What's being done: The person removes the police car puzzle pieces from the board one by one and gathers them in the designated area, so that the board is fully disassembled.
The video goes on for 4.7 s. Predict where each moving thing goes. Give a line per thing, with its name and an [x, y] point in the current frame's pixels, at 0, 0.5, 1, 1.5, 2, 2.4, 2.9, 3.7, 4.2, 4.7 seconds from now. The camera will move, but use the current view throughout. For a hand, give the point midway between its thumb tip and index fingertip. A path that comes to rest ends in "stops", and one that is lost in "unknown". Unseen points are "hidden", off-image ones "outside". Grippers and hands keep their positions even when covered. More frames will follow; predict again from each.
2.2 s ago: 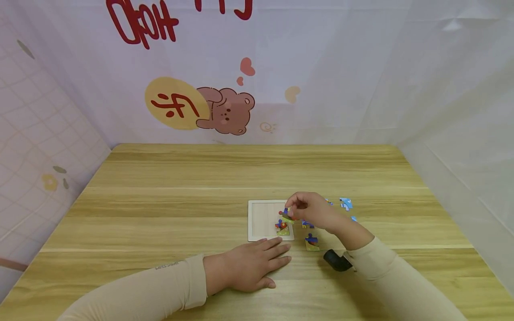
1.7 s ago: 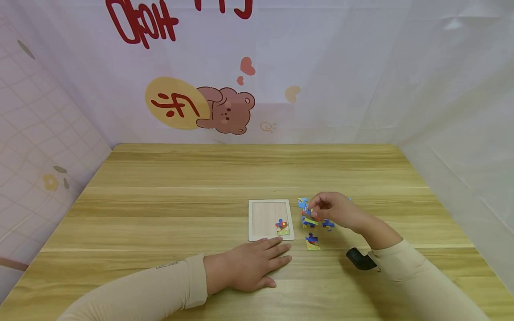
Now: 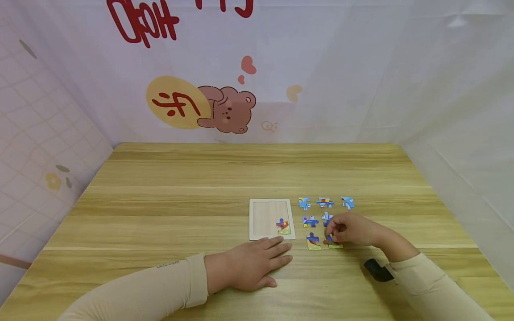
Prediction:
right hand: [331, 241] [331, 242] [331, 243] [332, 242] [332, 242] [328, 232] [314, 222] [290, 223] [282, 229] [282, 229]

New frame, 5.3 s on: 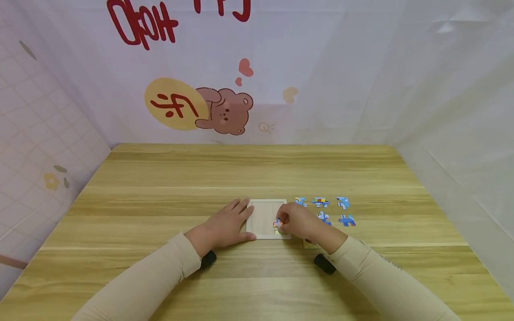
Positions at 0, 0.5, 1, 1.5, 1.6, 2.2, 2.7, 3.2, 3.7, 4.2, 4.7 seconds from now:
blue, red and green puzzle corner piece: [279, 226] [279, 226] [282, 223] [301, 218] [306, 218] [335, 221] [350, 232] [354, 237] [355, 237] [355, 237] hidden
right hand: [280, 228] [281, 226] [284, 221] [303, 215] [308, 214] [337, 217] [352, 229] [355, 234] stops

